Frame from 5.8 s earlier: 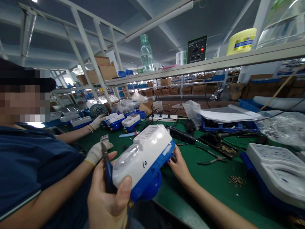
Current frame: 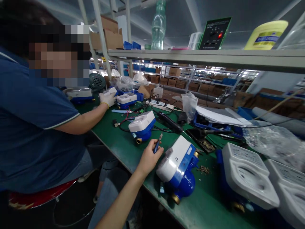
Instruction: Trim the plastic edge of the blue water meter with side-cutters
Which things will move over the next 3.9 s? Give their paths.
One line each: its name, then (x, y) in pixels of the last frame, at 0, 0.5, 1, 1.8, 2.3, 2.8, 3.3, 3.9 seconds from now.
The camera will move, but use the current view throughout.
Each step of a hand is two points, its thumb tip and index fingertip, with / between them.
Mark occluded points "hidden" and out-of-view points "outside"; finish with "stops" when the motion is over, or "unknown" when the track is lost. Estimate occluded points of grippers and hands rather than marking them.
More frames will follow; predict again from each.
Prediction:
blue and white water meter: (177, 169) (177, 169) (177, 169) (180, 177) (173, 167) stops
blue-handled side-cutters: (158, 144) (156, 145) (152, 146) (161, 151) (173, 156) stops
left hand: (163, 147)/(161, 143) (164, 149)/(160, 144) (160, 148)/(156, 143) (164, 155)/(164, 144) (170, 160)/(180, 152) (175, 158)/(181, 154) stops

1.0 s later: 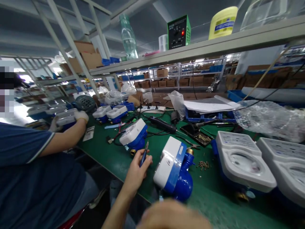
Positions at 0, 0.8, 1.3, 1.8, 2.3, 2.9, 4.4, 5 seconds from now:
blue and white water meter: (175, 169) (177, 180) (170, 171) (170, 171) stops
blue-handled side-cutters: (144, 155) (150, 159) (162, 161) (166, 159) (163, 161) (165, 160) (167, 162) (168, 159)
left hand: (151, 155)/(149, 151) (154, 162)/(153, 150) (161, 165)/(169, 155) (165, 163)/(171, 156) (164, 162)/(170, 157) (166, 162)/(171, 156) stops
right hand: (171, 211)/(154, 199) (182, 169)/(187, 150) (168, 199)/(160, 172) (171, 187)/(159, 174) (170, 188)/(158, 175) (171, 187)/(158, 175) (172, 187)/(157, 176) (169, 189)/(157, 177)

